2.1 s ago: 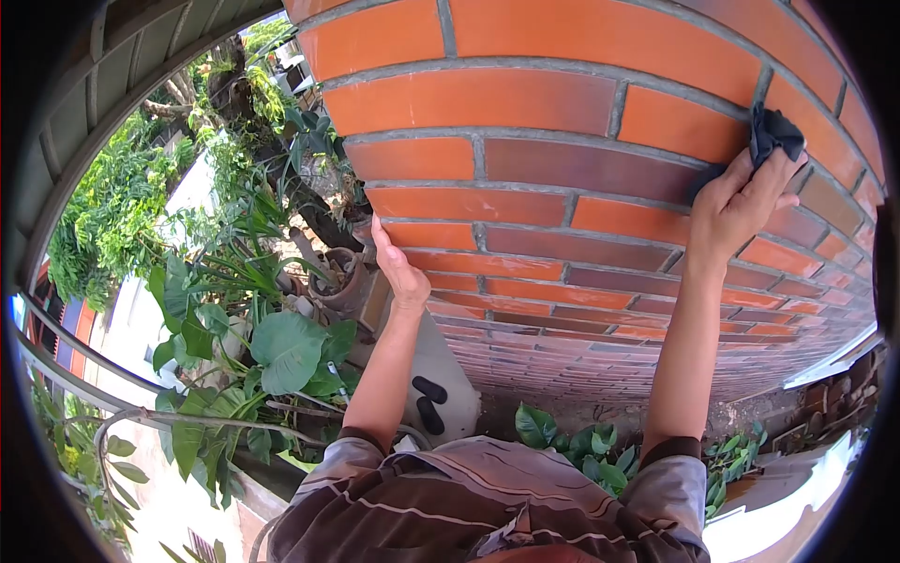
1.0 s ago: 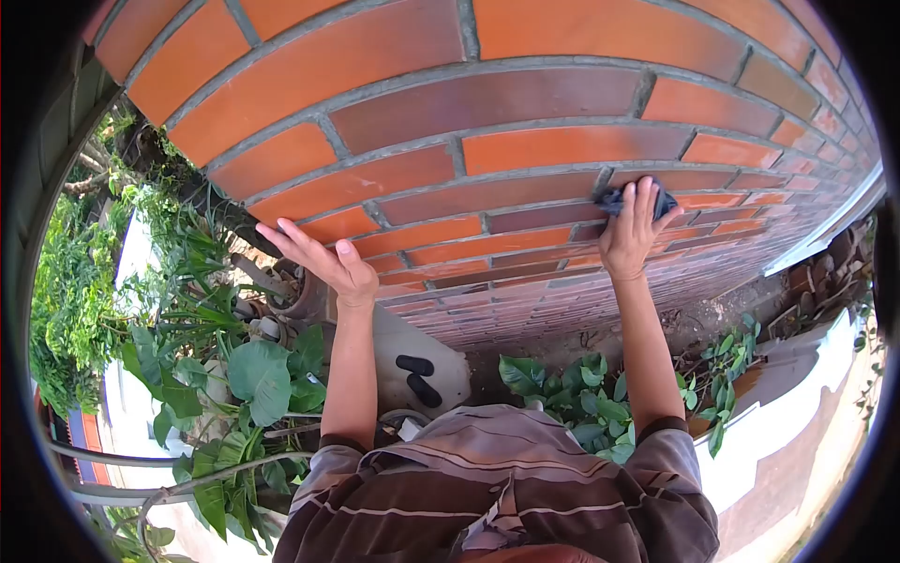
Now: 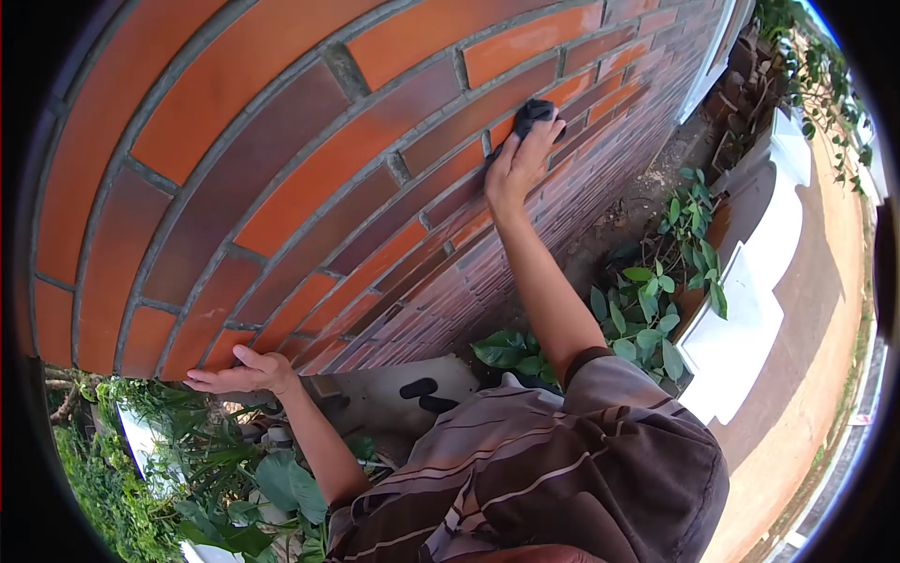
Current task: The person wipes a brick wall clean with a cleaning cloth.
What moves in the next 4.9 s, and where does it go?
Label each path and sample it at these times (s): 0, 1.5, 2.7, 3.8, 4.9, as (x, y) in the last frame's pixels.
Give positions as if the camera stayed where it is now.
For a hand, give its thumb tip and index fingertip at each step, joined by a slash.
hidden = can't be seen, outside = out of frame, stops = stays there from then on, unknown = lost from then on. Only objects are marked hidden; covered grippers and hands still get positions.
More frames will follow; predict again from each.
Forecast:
dark blue cleaning cloth: (530, 121) (345, 185) (411, 293) (505, 184) (382, 276)
left hand: (235, 346)/(189, 370) (234, 346)/(188, 369) (225, 385)/(207, 370) (242, 362)/(223, 360) (219, 383)/(223, 361)
right hand: (507, 143)/(533, 117) (343, 218)/(326, 177) (419, 310)/(392, 308) (457, 199)/(485, 168) (355, 321)/(334, 305)

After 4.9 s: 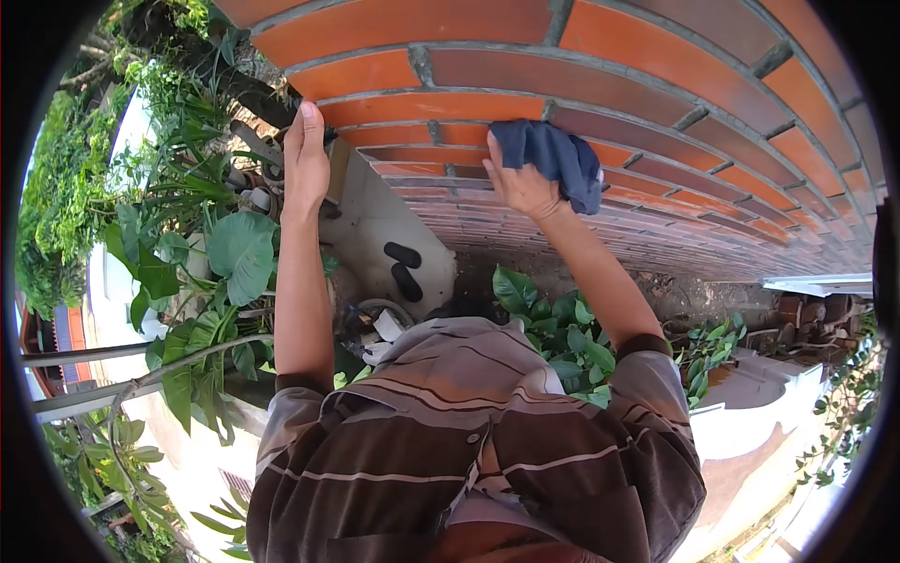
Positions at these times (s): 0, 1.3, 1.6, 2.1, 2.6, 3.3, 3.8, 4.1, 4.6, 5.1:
dark blue cleaning cloth: (551, 158) (681, 222) (556, 193) (567, 204) (452, 214) (416, 180) (465, 203) (413, 195) (421, 183) (525, 201)
left hand: (307, 102)/(322, 88) (322, 102)/(331, 93) (324, 101)/(331, 92) (326, 107)/(328, 89) (420, 231)/(434, 228) (406, 179)/(392, 176) (440, 193)/(433, 192) (393, 184)/(386, 186) (398, 175)/(390, 176) (508, 196)/(500, 191)
right hand: (486, 167)/(484, 137) (679, 207)/(689, 206) (559, 189)/(596, 184) (565, 189)/(582, 186) (460, 229)/(469, 189) (446, 207)/(450, 176) (491, 211)/(495, 199) (439, 202)/(446, 190) (447, 194)/(458, 187) (535, 204)/(542, 201)

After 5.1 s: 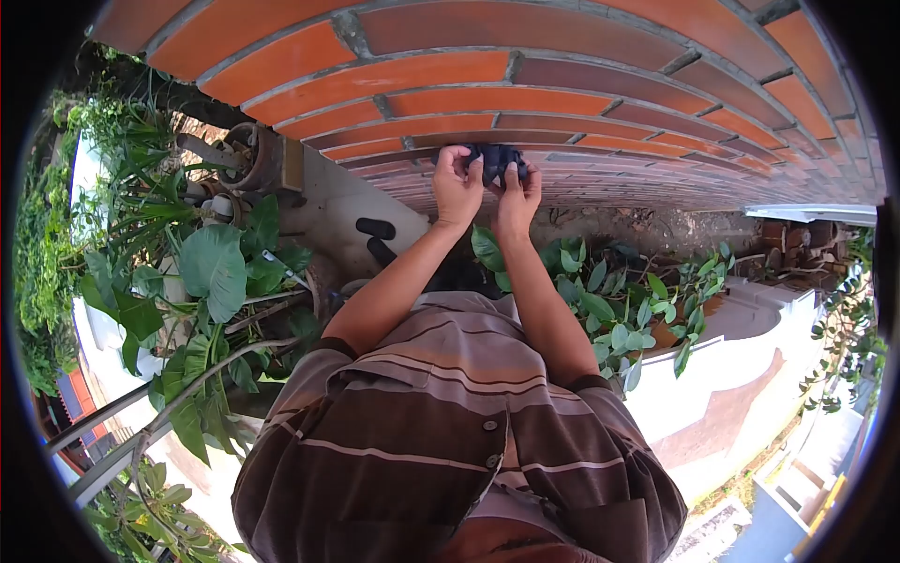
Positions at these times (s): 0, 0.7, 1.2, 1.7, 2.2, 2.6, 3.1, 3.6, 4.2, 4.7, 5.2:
dark blue cleaning cloth: (495, 162) (544, 162) (637, 166) (497, 169) (603, 163) (477, 166) (575, 171) (501, 166) (533, 207) (535, 220) (533, 217)
left hand: (476, 159)/(467, 155) (336, 139)/(315, 121) (342, 135)/(332, 126) (339, 136)/(327, 124) (335, 137)/(327, 129) (333, 137)/(326, 128) (316, 144)/(323, 149) (316, 145)/(323, 148) (313, 141)/(321, 151) (288, 140)/(270, 107) (294, 124)/(287, 95)
right hand: (506, 163)/(514, 158) (511, 158)/(530, 157) (628, 162)/(639, 168) (497, 168)/(510, 166) (612, 159)/(619, 163) (489, 159)/(498, 159) (589, 169)/(594, 172) (520, 158)/(525, 160) (548, 200)/(550, 197) (553, 213)/(551, 206) (549, 208)/(542, 201)

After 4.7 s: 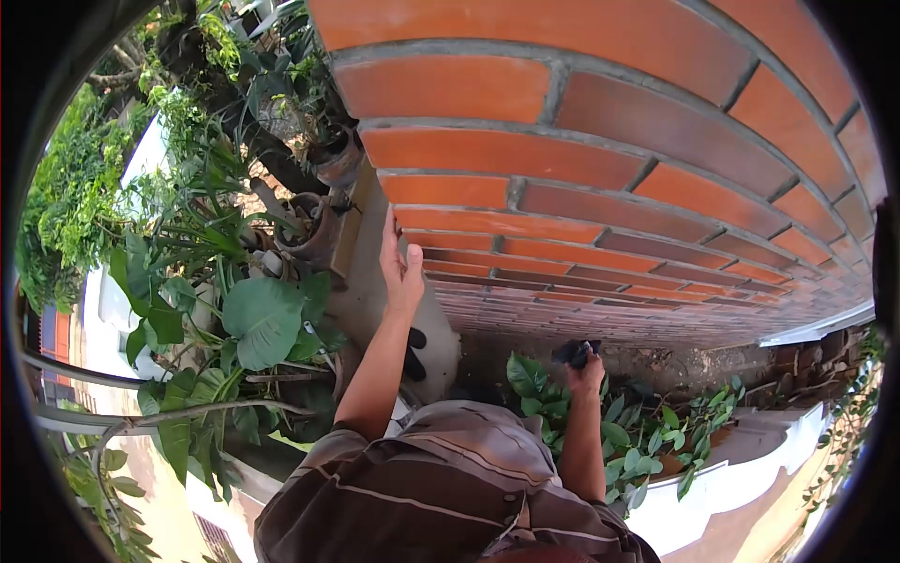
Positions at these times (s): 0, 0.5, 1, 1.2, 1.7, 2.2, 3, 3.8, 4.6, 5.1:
dark blue cleaning cloth: (572, 353) (571, 351) (569, 350) (570, 351) (570, 366) (582, 376) (689, 311) (761, 307) (753, 285) (786, 278)
left hand: (415, 245)/(397, 207) (425, 234)/(413, 202) (424, 233)/(412, 202) (424, 233)/(412, 202) (401, 223)/(401, 211) (406, 225)/(403, 205) stops
right hand: (589, 349)/(588, 343) (586, 344)/(582, 338) (585, 343)/(582, 337) (585, 345)/(580, 338) (581, 361)/(583, 359) (591, 369)/(594, 368) (687, 309)/(691, 312) (758, 304)/(759, 309) (757, 280)/(773, 284) (780, 271)/(794, 273)

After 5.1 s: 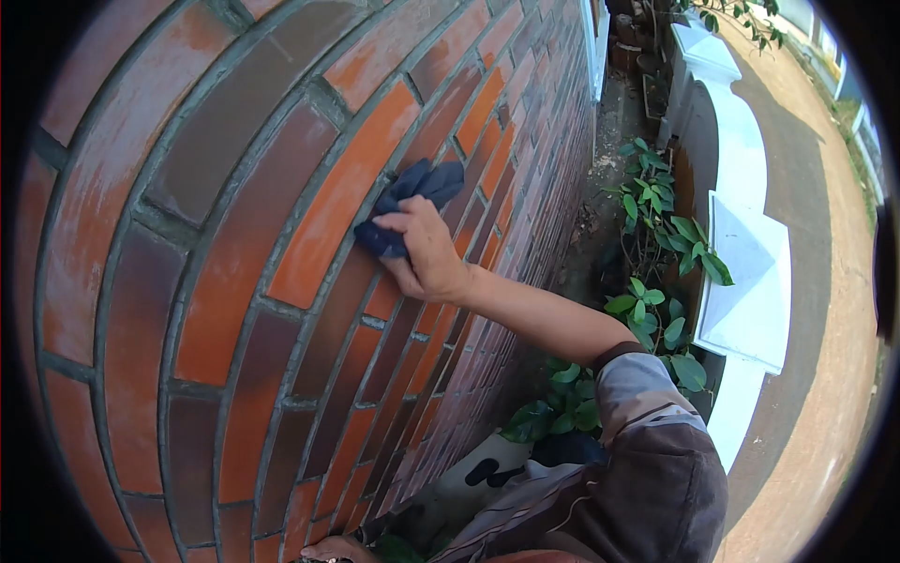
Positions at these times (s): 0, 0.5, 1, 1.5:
dark blue cleaning cloth: (408, 204) (396, 53) outside outside
right hand: (398, 215)/(400, 189) (393, 64)/(406, 54) outside outside

